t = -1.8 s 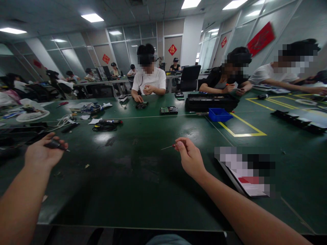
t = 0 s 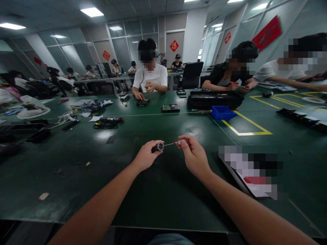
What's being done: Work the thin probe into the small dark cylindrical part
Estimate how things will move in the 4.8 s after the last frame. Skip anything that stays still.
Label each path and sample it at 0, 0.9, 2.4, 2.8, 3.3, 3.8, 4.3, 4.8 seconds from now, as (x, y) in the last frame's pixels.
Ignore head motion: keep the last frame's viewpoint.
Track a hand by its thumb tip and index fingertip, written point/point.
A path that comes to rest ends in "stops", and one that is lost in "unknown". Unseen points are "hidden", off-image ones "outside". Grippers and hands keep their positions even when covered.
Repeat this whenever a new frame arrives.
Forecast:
small dark cylindrical part with silver rim: (158, 147) (159, 148) (158, 147) (159, 148) (158, 148) (160, 149) (159, 148) (151, 141)
left hand: (161, 151)/(164, 142) (162, 152)/(165, 143) (161, 151)/(164, 142) (162, 152)/(166, 143) (160, 152)/(164, 143) (161, 153)/(166, 145) (161, 153)/(165, 144) (157, 144)/(156, 138)
right hand: (181, 140)/(178, 138) (177, 144)/(175, 146) (185, 136)/(181, 140) (181, 140)/(178, 142) stops

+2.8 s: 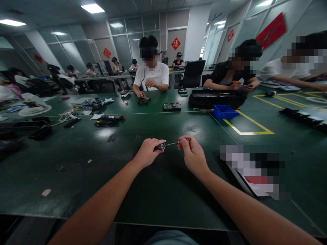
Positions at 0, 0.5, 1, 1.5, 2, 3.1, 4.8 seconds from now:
small dark cylindrical part with silver rim: (160, 146) (159, 147) (160, 148) (160, 147) (152, 140) (156, 149) hidden
left hand: (163, 150)/(167, 142) (161, 150)/(165, 142) (162, 151)/(167, 143) (162, 151)/(166, 143) (158, 142)/(157, 136) (160, 151)/(159, 151) unknown

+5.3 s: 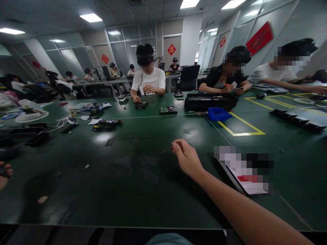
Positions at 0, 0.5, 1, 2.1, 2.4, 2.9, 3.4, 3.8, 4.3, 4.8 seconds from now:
small dark cylindrical part with silver rim: hidden hidden (140, 144) (156, 148) stops
right hand: (174, 144)/(172, 146) (174, 144)/(172, 146) (176, 143)/(173, 145) (179, 141)/(176, 141) (177, 142)/(175, 142) (173, 144)/(179, 152) (176, 144)/(171, 144) (176, 144)/(171, 142) (175, 145)/(172, 141) (180, 139)/(176, 141)

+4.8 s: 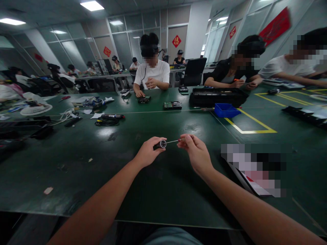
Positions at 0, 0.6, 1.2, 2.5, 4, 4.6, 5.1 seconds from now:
right hand: (186, 135)/(181, 137) (186, 134)/(183, 137) (182, 136)/(181, 142) (182, 136)/(179, 138) (180, 140)/(178, 141) stops

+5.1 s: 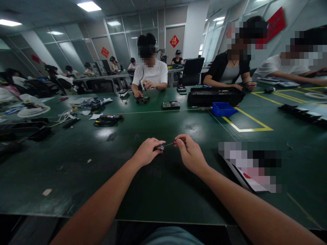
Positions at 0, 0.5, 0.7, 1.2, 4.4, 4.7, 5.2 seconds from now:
small dark cylindrical part with silver rim: (159, 148) (160, 146) (160, 147) (153, 137) (61, 143) (108, 135) (155, 142)
thin metal probe with red handle: (172, 144) (173, 143) (172, 145) (174, 143) (172, 148) (172, 148) (173, 155)
left hand: (161, 151)/(166, 143) (161, 151)/(165, 143) (161, 152)/(165, 143) (157, 140)/(158, 134) (63, 139)/(62, 133) (109, 129)/(111, 123) (158, 146)/(163, 137)
right hand: (178, 140)/(175, 140) (179, 139)/(177, 140) (178, 140)/(176, 141) (180, 139)/(177, 140) (176, 141)/(174, 144) (177, 140)/(175, 143) (174, 142)/(175, 148)

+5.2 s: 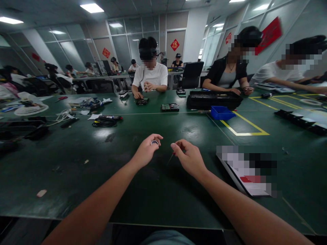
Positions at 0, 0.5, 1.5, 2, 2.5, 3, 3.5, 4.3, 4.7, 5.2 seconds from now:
small dark cylindrical part with silver rim: (154, 144) (157, 147) stops
thin metal probe with red handle: (171, 157) (172, 146) (171, 146) (172, 147) (173, 143) stops
left hand: (157, 148)/(162, 139) (161, 151)/(165, 143) stops
right hand: (173, 144)/(174, 150) (180, 140)/(176, 140) (176, 144)/(174, 144) (178, 142)/(172, 142) (183, 136)/(179, 138) (185, 136)/(181, 138) (182, 137)/(179, 140) (179, 140)/(177, 139) (185, 135)/(182, 140) (183, 137)/(179, 139)

